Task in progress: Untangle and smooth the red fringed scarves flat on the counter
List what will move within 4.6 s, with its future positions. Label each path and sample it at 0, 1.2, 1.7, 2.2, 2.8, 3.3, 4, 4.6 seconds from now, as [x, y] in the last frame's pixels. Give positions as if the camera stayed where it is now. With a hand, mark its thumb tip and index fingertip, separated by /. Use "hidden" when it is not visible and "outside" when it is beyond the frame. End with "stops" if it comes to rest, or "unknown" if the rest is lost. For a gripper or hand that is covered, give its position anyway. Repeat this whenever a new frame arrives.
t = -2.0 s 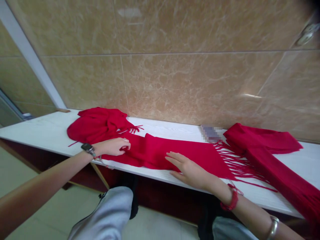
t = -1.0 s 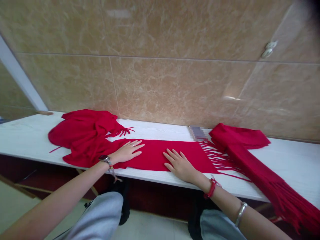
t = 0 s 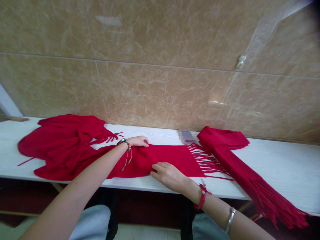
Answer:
red fringed scarf: [131, 162] [132, 155] [139, 156] [137, 152] [128, 148] [125, 149] [128, 150] [125, 149]
left hand: [148, 147]/[147, 147] [178, 131]/[181, 130] [183, 142]/[186, 140] [175, 167]/[174, 162] [143, 161]/[156, 158] [160, 149]/[165, 149] [163, 171]/[168, 158] [146, 154]/[161, 156]
right hand: [154, 176]/[153, 176] [203, 163]/[189, 154] [205, 171]/[194, 164] [200, 172]/[187, 167] [188, 174]/[176, 167] [173, 163]/[170, 152] [181, 174]/[175, 158] [187, 167]/[176, 162]

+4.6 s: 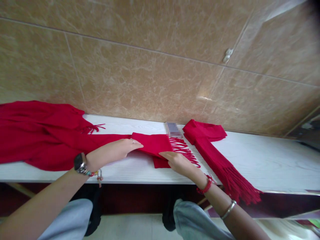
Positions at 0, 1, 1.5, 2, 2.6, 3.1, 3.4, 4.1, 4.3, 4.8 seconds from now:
red fringed scarf: [102, 142] [105, 144] [103, 149] [101, 142] [110, 153] [111, 150] [116, 152] [102, 145] [101, 146] [96, 144]
left hand: [127, 148]/[144, 149] [132, 154]/[143, 150] [131, 167]/[144, 159] [134, 144]/[137, 137] [128, 137]/[128, 138] [132, 127]/[131, 130] [137, 132]/[135, 134] [152, 138]/[154, 136] [152, 138]/[153, 136] [130, 151]/[130, 141]
right hand: [169, 159]/[159, 154] [165, 161]/[157, 156] [172, 165]/[162, 161] [167, 152]/[165, 144] [161, 152]/[159, 142] [166, 147]/[164, 139] [167, 148]/[160, 140] [161, 138]/[158, 138] [162, 139]/[157, 137] [165, 139]/[160, 133]

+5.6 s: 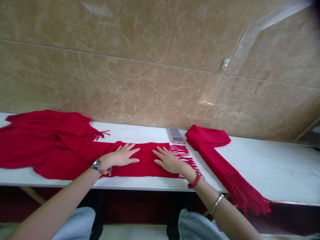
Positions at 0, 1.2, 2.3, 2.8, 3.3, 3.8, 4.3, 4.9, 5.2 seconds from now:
left hand: [139, 161]/[139, 149] [146, 163]/[150, 155] [147, 159]/[153, 153] [145, 160]/[151, 155] [147, 163]/[147, 150] unknown

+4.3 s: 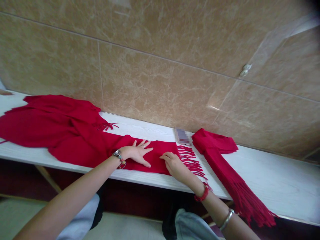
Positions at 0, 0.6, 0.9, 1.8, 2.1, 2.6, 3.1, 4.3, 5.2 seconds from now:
red fringed scarf: [113, 145] [116, 146] [115, 146] [116, 145] [116, 145] [117, 146] [114, 144] [114, 141] [120, 145]
left hand: [151, 168]/[153, 148] [155, 170]/[157, 151] [154, 170]/[157, 150] [156, 162]/[153, 145] unknown
right hand: [167, 160]/[159, 158] [161, 159]/[157, 159] [158, 163]/[157, 165] [157, 146]/[156, 140] [163, 148]/[162, 145] [162, 149]/[161, 142] [172, 143]/[170, 143] [174, 144]/[170, 141] [164, 165]/[168, 151]

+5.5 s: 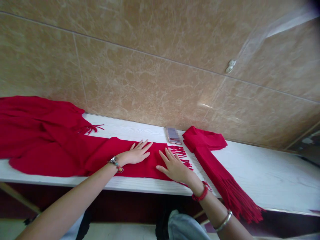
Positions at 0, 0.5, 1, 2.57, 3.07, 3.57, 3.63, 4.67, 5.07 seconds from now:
red fringed scarf: [103, 151] [103, 152] [102, 152] [95, 156] [95, 157] [94, 158] [94, 158] [97, 158] [95, 154]
left hand: [150, 154]/[152, 144] [152, 157]/[151, 146] [149, 158]/[147, 147] [83, 155]/[86, 142] [68, 158]/[81, 151] [61, 165]/[82, 160] [63, 164]/[81, 160] [80, 171]/[92, 167] [105, 175]/[113, 166]
right hand: [156, 166]/[159, 151] [158, 159]/[163, 147] [161, 168]/[162, 156] [137, 157]/[138, 149] [148, 156]/[149, 148] [131, 172]/[126, 162] [129, 175]/[124, 165] [136, 169]/[133, 169] [132, 166]/[128, 165]

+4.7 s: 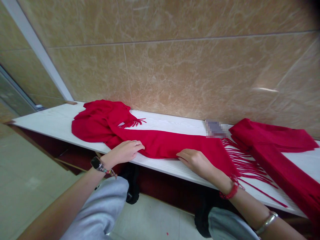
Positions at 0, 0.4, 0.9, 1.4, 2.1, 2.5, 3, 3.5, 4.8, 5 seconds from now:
left hand: [138, 152]/[144, 150] [154, 157]/[160, 152] [153, 152]/[155, 153] [137, 146]/[141, 147] [133, 146]/[138, 146] [126, 146]/[134, 147] [130, 147]/[136, 147] [134, 151]/[137, 150] [126, 133]/[130, 136] [124, 138]/[130, 141]
right hand: [180, 157]/[176, 157] [176, 154]/[172, 152] [175, 156]/[174, 158] [177, 156]/[169, 152] [178, 156]/[169, 152] [174, 157]/[166, 151] [163, 156]/[159, 155] [161, 157]/[156, 155] [167, 155]/[156, 151] [166, 155]/[156, 153]

